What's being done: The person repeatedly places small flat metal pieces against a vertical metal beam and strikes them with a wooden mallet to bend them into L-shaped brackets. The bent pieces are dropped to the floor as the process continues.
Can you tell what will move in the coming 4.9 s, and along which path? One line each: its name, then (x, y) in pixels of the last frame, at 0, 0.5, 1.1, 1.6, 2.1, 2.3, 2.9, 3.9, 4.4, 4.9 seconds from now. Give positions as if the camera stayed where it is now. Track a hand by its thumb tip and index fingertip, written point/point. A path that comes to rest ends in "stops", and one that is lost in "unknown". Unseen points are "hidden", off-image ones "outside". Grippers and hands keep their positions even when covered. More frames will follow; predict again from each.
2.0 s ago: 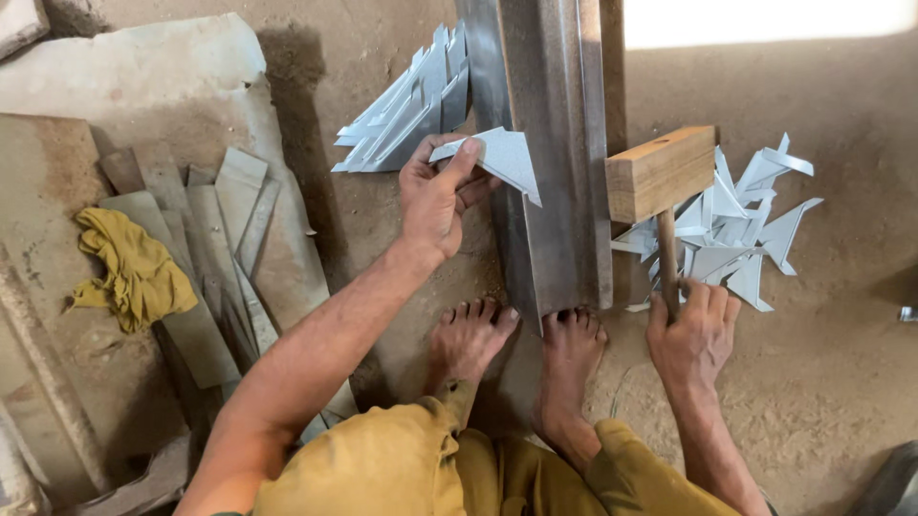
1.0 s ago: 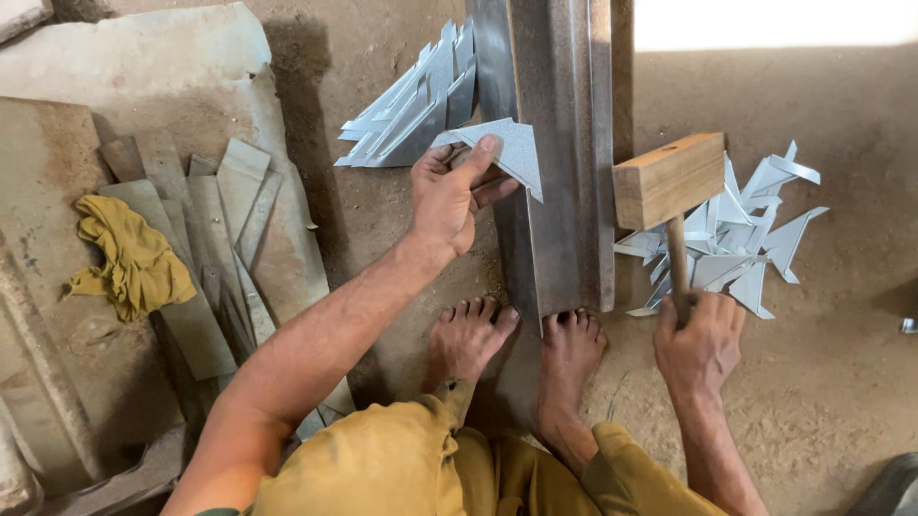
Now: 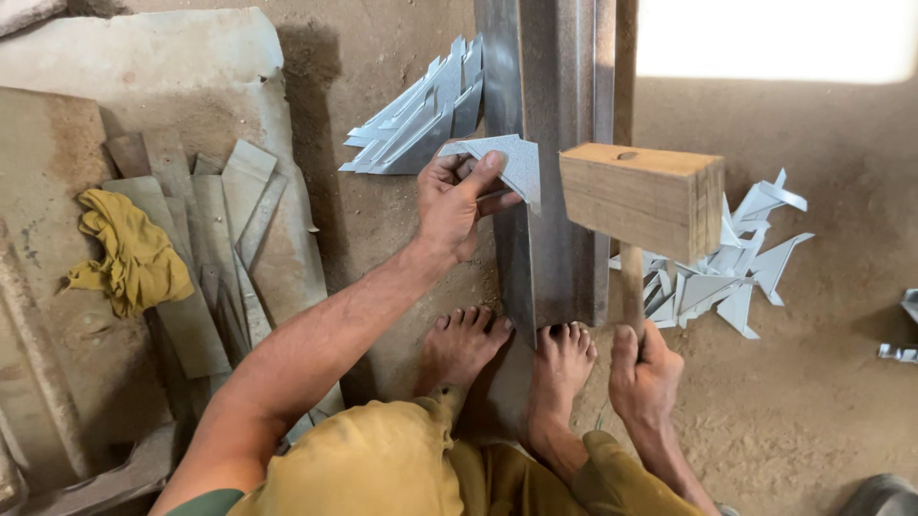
wooden mallet: (640, 212) (614, 182) (793, 260) (914, 308) (636, 184) (608, 178) (826, 211) (651, 211) (668, 237) (692, 217)
triangular sheet metal piece: (509, 163) (506, 163) (511, 166) (518, 164) (513, 170) (513, 169) (587, 188) (579, 195) hidden hidden
left hand: (498, 153)/(496, 149) (500, 151)/(498, 148) (503, 147)/(503, 142) (528, 165)/(508, 118) (523, 179)/(496, 136) (524, 176)/(498, 133) (546, 223)/(560, 209) (545, 229)/(550, 216) (477, 152)/(466, 124) (490, 186)/(491, 180)
right hand: (624, 323)/(623, 336) (638, 317)/(628, 321) (656, 329)/(624, 332) (762, 393)/(693, 367) (611, 312)/(589, 341) (602, 305)/(582, 327) (676, 330)/(682, 299) (638, 330)/(646, 309) (628, 344)/(629, 324) (639, 346)/(644, 314)

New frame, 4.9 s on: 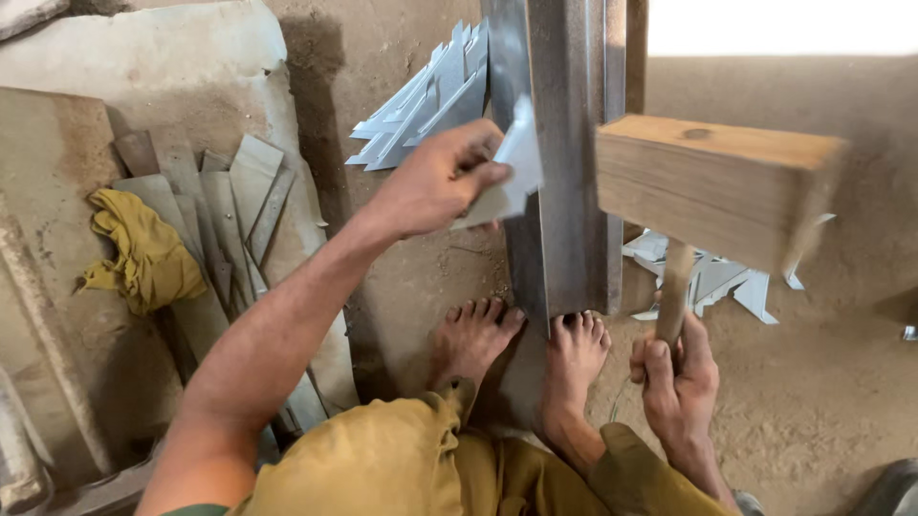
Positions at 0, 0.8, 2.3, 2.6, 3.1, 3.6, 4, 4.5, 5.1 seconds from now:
wooden mallet: (709, 201) (697, 185) (704, 212) (601, 175) (783, 192) (743, 199) (698, 147) (671, 176) (676, 194)
triangular sheet metal piece: (514, 172) (523, 187) (517, 185) (510, 197) (520, 185) (620, 152) (589, 148) (580, 147) (576, 317)
left hand: (498, 174)/(499, 168) (519, 193)/(526, 171) (507, 196)/(504, 176) (509, 192)/(501, 171) (524, 181)/(497, 168) (581, 142)/(591, 128) (580, 138)/(570, 127) (574, 138)/(578, 122) (553, 330)/(557, 297)
right hand: (654, 334)/(658, 301) (650, 309)/(646, 317) (641, 316)/(627, 322) (628, 305)/(606, 316) (633, 307)/(606, 328) (679, 328)/(690, 308) (660, 309)/(669, 278) (649, 324)/(664, 296) (581, 330)/(580, 326)

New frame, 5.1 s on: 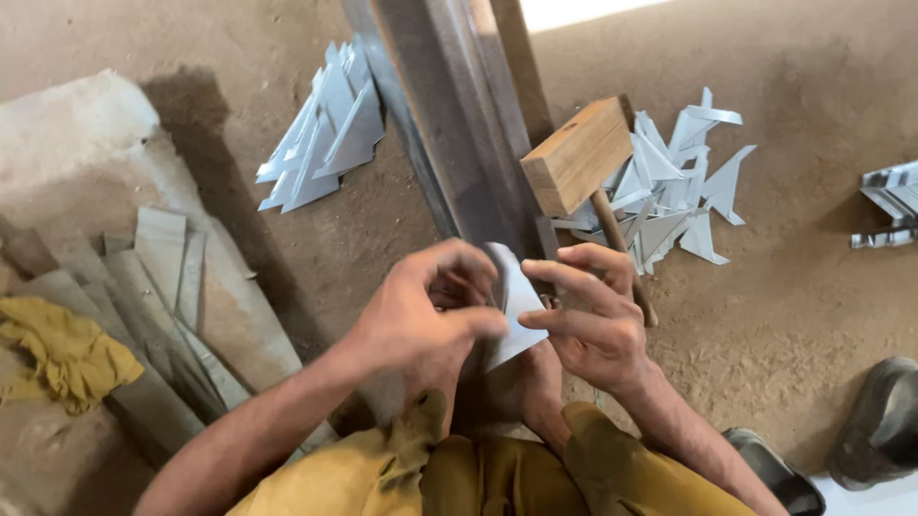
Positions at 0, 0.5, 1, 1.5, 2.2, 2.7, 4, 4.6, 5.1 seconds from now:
wooden mallet: (581, 165) (595, 164) (633, 197) (590, 156) (680, 198) (655, 114) (665, 132) (622, 116) (583, 140)
triangular sheet metal piece: (515, 308) (433, 164) (431, 165) (430, 162) (430, 166) (429, 163) (453, 157) (511, 139) (509, 148)
left hand: (494, 327)/(492, 293) (406, 157)/(403, 159) (404, 158)/(401, 158) (406, 157)/(403, 155) (408, 152)/(403, 150) (410, 142)/(407, 140) (459, 166)/(434, 153) (485, 194)/(493, 169) (488, 188)/(496, 159)
right hand: (526, 319)/(520, 316) (633, 262)/(652, 248) (603, 313)/(600, 311) (607, 284)/(603, 299) (606, 311)/(578, 310) (602, 262)/(584, 284) (615, 265)/(590, 275) (609, 264)/(603, 251) (599, 267)/(602, 244)

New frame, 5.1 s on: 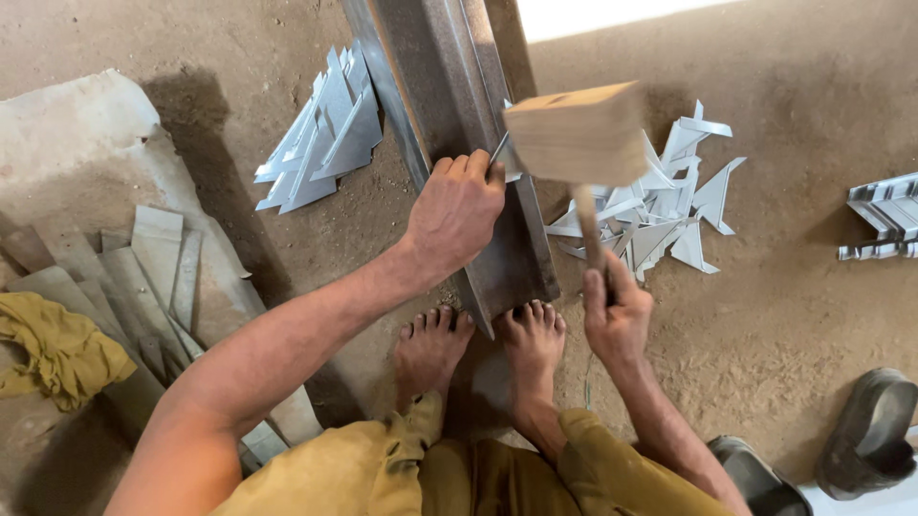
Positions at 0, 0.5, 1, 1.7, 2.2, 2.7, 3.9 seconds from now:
wooden mallet: (578, 149) (739, 165) (541, 182) (606, 146) (604, 150) (519, 175) (647, 150)
triangular sheet metal piece: (506, 155) (580, 170) hidden hidden hidden hidden hidden
triangular sheet metal piece: (354, 139) (354, 139) (367, 108) (439, 206) (442, 204) (434, 220) (442, 199)
left hand: (485, 194)/(493, 165) (534, 209)/(549, 184) (361, 132)/(357, 108) (443, 210)/(435, 184) (443, 208)/(439, 186) (440, 206)/(435, 185) (443, 196)/(420, 189)
right hand: (592, 274)/(596, 251) (656, 292)/(657, 266) (562, 296)/(565, 269) (608, 301)/(595, 294) (594, 276)/(598, 287) (578, 294)/(585, 300) (584, 284)/(564, 312)

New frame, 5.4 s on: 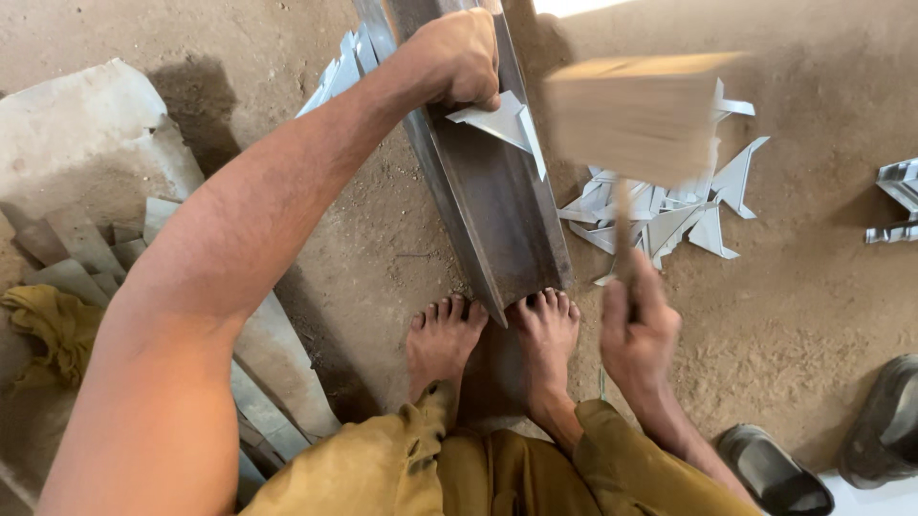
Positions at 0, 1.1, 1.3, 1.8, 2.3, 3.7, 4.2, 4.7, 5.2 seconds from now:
wooden mallet: (634, 132) (598, 148) (608, 150) (577, 162) (593, 169) (820, 156) (788, 106) (761, 119) (566, 120)
triangular sheet metal piece: (505, 126) (441, 171) (436, 154) (435, 157) (438, 154) (433, 156) (435, 153) stops
left hand: (496, 110)/(492, 95) (432, 168)/(432, 167) (416, 152)/(413, 146) (410, 146)/(410, 143) (412, 145)/(413, 142) (413, 135)/(419, 133) (418, 130)/(395, 91) (445, 160)/(410, 132) (445, 160)/(410, 122)
right hand: (619, 279)/(638, 243) (591, 250)/(619, 214) (629, 257)/(653, 247) (599, 295)/(603, 300) (602, 279)/(609, 290) (648, 275)/(618, 282) (688, 286)/(653, 304) (615, 279)/(589, 293) (575, 259)/(567, 289)

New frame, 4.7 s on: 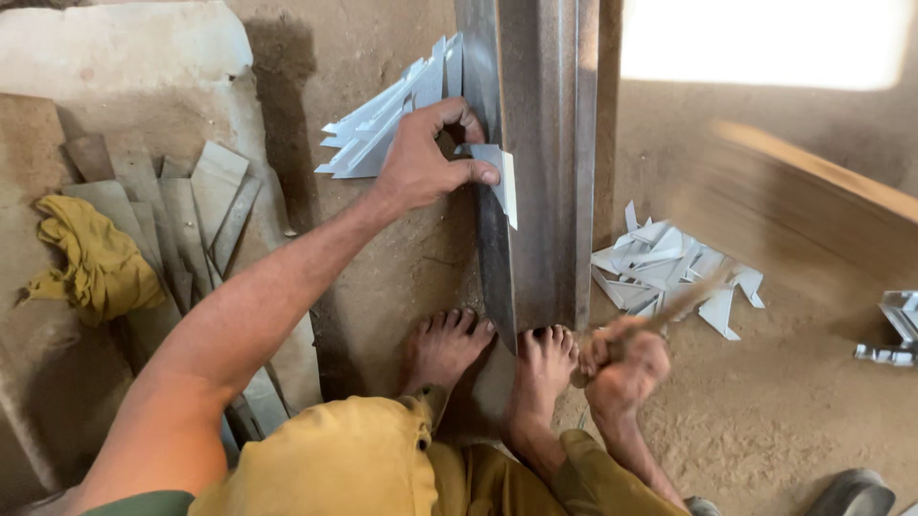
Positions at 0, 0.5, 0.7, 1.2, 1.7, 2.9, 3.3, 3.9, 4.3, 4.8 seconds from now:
wooden mallet: (803, 218) (615, 168) (685, 209) (651, 193) (703, 232) (599, 210) (653, 202) (789, 312) (707, 200) (798, 452)
triangular sheet metal piece: (499, 175) (498, 172) (530, 165) (570, 191) (573, 186) hidden hidden hidden hidden hidden
triangular sheet metal piece: (369, 155) (369, 155) (369, 155) (369, 155) (369, 155) (416, 153) (494, 211) stops
left hand: (502, 178)/(475, 143) (500, 177)/(477, 133) (515, 180)/(505, 157) (528, 228)/(535, 216) (528, 226)/(532, 215) (409, 162)/(407, 142) (499, 212)/(499, 185) stops
right hand: (630, 330)/(599, 336) (591, 301)/(575, 326) (618, 313)/(603, 313) (629, 320)/(638, 293) (634, 330)/(644, 305) (595, 335)/(600, 308) (618, 337)/(605, 331) (680, 380)/(670, 358) (638, 329)/(628, 343) (738, 439)/(692, 397)

